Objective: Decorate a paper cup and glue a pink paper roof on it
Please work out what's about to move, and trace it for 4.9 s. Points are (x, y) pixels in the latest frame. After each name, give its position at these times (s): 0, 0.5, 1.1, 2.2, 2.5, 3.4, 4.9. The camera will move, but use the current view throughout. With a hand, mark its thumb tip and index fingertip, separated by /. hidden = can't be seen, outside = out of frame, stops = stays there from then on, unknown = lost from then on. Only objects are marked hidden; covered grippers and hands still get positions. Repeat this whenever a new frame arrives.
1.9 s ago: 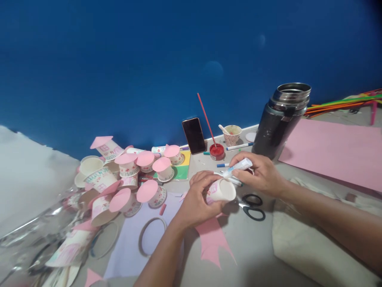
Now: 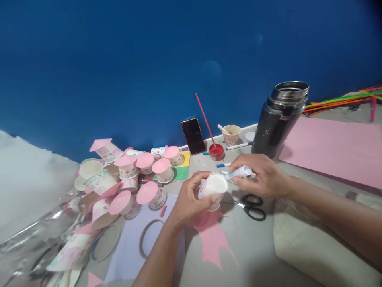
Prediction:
decorated white paper cup: (213, 191) (212, 192) (219, 195) (220, 193) (214, 186) (217, 193) (222, 193)
white and blue glue tube: (240, 173) (241, 170) (242, 186) (242, 169) (241, 172) (247, 168) (243, 173)
left hand: (219, 197)/(217, 178) (219, 197)/(217, 179) (223, 207)/(226, 187) (224, 205)/(227, 181) (219, 195)/(217, 175) (223, 203)/(222, 180) (232, 203)/(228, 182)
right hand: (235, 177)/(232, 175) (236, 175)/(233, 174) (236, 190)/(227, 192) (237, 176)/(232, 174) (236, 179)/(233, 177) (240, 175)/(235, 173) (235, 181)/(232, 179)

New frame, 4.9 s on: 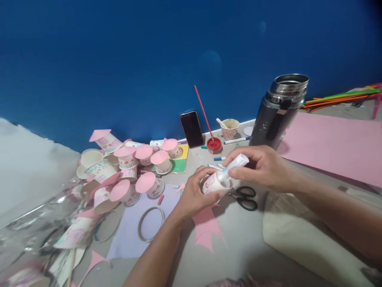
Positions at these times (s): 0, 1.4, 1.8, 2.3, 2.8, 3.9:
decorated white paper cup: (215, 184) (219, 197) (222, 201) (220, 193) (213, 185) (179, 185)
white and blue glue tube: (235, 166) (238, 185) (238, 184) (241, 167) (238, 170) (226, 162)
left hand: (224, 194)/(221, 175) (225, 205)/(227, 194) (226, 211)/(229, 197) (225, 208)/(228, 182) (220, 188)/(216, 171) (176, 185)/(172, 172)
right hand: (227, 173)/(224, 171) (235, 191)/(229, 192) (238, 190)/(228, 192) (236, 171)/(234, 172) (231, 175)/(230, 174) (226, 164)/(223, 161)

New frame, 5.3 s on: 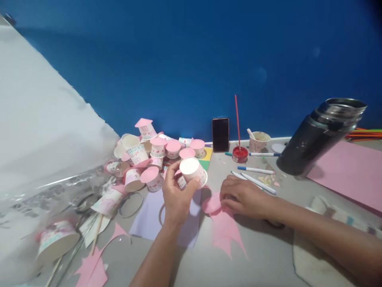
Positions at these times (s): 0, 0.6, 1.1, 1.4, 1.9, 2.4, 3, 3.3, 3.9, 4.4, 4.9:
decorated white paper cup: (193, 171) (196, 169) (219, 171) (220, 177) (220, 177) (220, 177) (220, 177) (220, 177) (221, 176) (224, 173) (225, 173)
pink paper cone roof: (212, 203) (219, 199) (244, 153) (235, 159) (229, 162) (225, 165) (227, 164) (228, 164) (227, 164) (231, 161) (235, 162)
left hand: (198, 177)/(185, 163) (201, 172)/(192, 157) (224, 176)/(218, 162) (216, 171)/(212, 159) (222, 167)/(212, 163) (217, 168)/(209, 165) (218, 167)/(213, 157) (221, 166)/(217, 159) (220, 165)/(217, 159) (219, 165)/(217, 151) (228, 170)/(227, 158)
right hand: (224, 197)/(225, 203) (223, 201)/(224, 205) (247, 153)/(247, 155) (237, 159)/(239, 160) (230, 161)/(234, 165) (232, 162)/(231, 163) (227, 170)/(222, 158) (234, 168)/(226, 160) (223, 179)/(221, 151) (225, 173)/(223, 148) (229, 175)/(222, 146)

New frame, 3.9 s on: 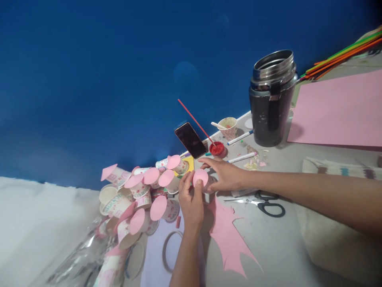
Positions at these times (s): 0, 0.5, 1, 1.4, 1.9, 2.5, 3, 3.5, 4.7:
decorated white paper cup: (209, 184) (208, 183) (206, 186) (206, 187) (210, 201) (212, 203) (208, 196) (211, 200) (208, 193)
pink paper cone roof: (201, 179) (198, 178) (195, 184) (197, 182) (195, 185) (199, 185) (191, 181) (196, 185) (199, 186)
left hand: (198, 179)/(195, 171) (193, 184)/(185, 170) (200, 189)/(194, 175) (195, 188)/(194, 174) (193, 193)/(193, 175) (193, 191)/(197, 177) (173, 193)/(187, 174) (179, 190)/(196, 177) (201, 184)/(199, 177)
right hand: (208, 191)/(196, 161) (205, 186)/(193, 160) (203, 193)/(185, 163) (204, 193)/(187, 161) (204, 198)/(190, 163) (205, 200)/(189, 165) (202, 188)/(191, 169) (204, 195)/(193, 172) (205, 192)/(188, 172)

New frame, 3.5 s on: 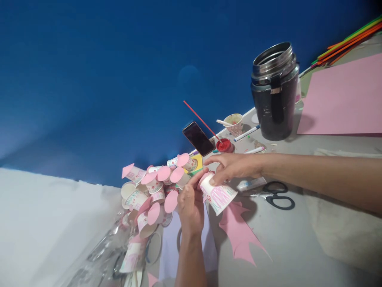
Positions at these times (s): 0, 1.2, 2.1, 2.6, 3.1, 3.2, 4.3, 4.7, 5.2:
decorated white paper cup: (218, 193) (216, 187) (218, 185) stops
pink paper cone roof: (203, 179) (207, 180) (209, 175) stops
left hand: (188, 183)/(203, 172) (209, 178)/(206, 172) (205, 179)/(201, 170) (207, 179)/(205, 170) (202, 172)/(205, 167) (202, 171)/(205, 168) (204, 174)/(205, 170) (206, 175)/(207, 169) (206, 180)/(204, 172)
right hand: (211, 187)/(201, 167) (213, 186)/(196, 168) (214, 177)/(205, 168) (214, 179)/(209, 173) (214, 179)/(208, 172) stops

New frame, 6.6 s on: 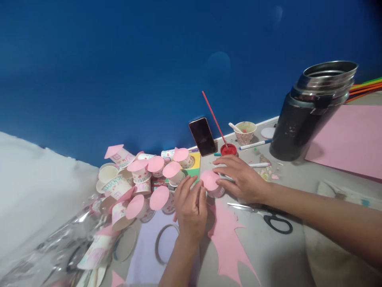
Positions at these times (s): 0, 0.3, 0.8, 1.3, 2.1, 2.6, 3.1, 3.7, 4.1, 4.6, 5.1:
decorated white paper cup: (216, 190) (216, 190) (216, 190) (216, 190) (216, 190) (216, 190) (216, 190) (216, 190) (216, 190) (213, 185) (190, 190)
pink paper cone roof: (209, 179) (209, 180) (210, 179) (209, 180) (211, 179) (210, 179) (210, 179) (209, 178) (210, 179) (203, 177) (174, 175)
left hand: (201, 188)/(205, 182) (201, 186)/(204, 186) (202, 185)/(204, 187) (201, 186)/(200, 179) (202, 186)/(202, 178) (202, 187)/(204, 182) (205, 185)/(201, 175) (204, 185)/(201, 171) (202, 187)/(196, 172) (208, 185)/(187, 164) (173, 187)/(186, 170)
right hand: (217, 179)/(213, 174) (218, 175)/(215, 172) (216, 180)/(213, 172) (216, 179)/(213, 169) (216, 180)/(212, 171) (216, 180)/(212, 172) (214, 180)/(209, 169) (214, 178)/(209, 168) (218, 175)/(214, 167) (224, 165)/(219, 160) (222, 175)/(222, 180)

